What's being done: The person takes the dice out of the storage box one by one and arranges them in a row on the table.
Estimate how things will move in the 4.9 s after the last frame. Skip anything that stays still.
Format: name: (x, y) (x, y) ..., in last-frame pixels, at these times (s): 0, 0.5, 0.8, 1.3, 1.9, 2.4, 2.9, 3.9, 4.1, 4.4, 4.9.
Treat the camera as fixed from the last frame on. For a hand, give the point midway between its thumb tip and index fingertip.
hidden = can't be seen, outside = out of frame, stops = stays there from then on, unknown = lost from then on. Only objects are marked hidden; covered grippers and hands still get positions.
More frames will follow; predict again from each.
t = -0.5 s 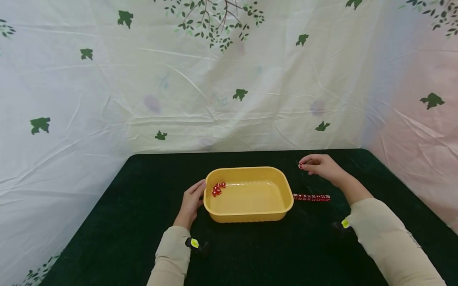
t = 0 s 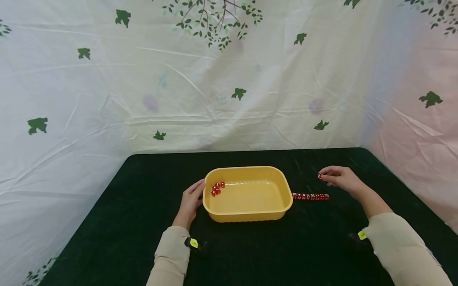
red die with white pips: (320, 176) (329, 189) (330, 192) (332, 197) stops
right hand: (321, 174) (331, 186) (332, 189) (331, 194) (332, 192) (333, 170) (316, 158) (264, 156) (256, 158) (243, 163) (228, 173)

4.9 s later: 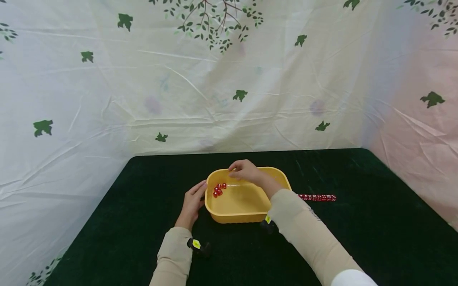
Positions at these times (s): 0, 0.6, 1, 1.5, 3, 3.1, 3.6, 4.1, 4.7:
red die with white pips: (220, 192) (220, 192) (220, 193) (219, 193) (220, 193) (220, 193) (226, 187) (235, 174) (254, 165)
right hand: (230, 174) (222, 185) (220, 190) (220, 192) (221, 195) (221, 195) (225, 186) (234, 174) (253, 165)

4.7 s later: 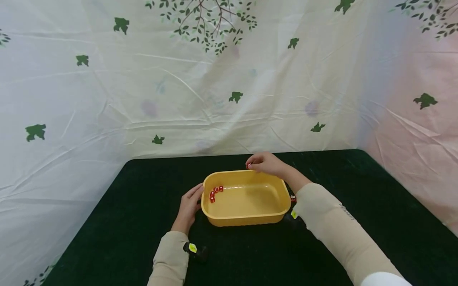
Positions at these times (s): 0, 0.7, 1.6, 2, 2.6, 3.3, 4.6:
red die with white pips: (249, 166) (283, 157) (323, 162) (331, 175) (334, 191) (333, 188) (332, 188)
right hand: (248, 166) (282, 157) (323, 161) (331, 173) (334, 189) (330, 188) (319, 159)

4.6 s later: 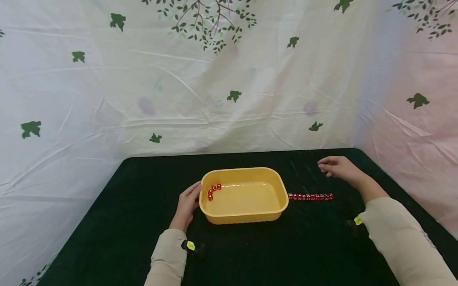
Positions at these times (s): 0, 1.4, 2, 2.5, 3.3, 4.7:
right hand: (319, 164) (251, 153) (228, 160) (218, 171) (217, 181) (220, 192)

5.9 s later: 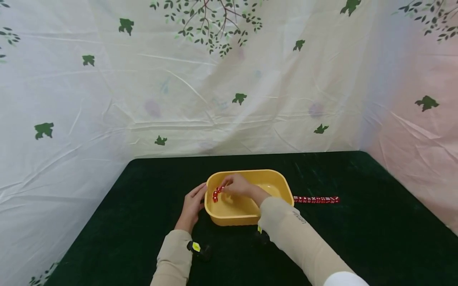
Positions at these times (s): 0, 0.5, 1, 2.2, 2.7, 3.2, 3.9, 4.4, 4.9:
red die with white pips: (223, 189) (231, 179) (241, 168) (288, 162) (309, 169) (333, 180) (343, 194) (342, 198) (341, 199)
right hand: (222, 189) (230, 180) (240, 170) (286, 162) (308, 168) (333, 179) (343, 193) (342, 196) (340, 197)

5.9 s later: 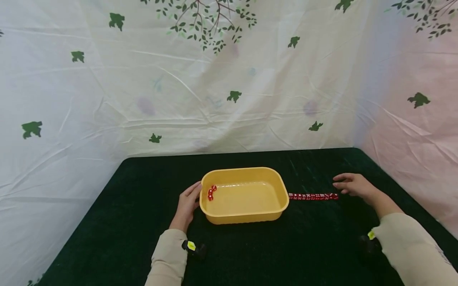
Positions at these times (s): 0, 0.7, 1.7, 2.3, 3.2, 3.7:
right hand: (334, 181) (318, 158) (269, 151) (241, 162) (214, 184) (212, 194)

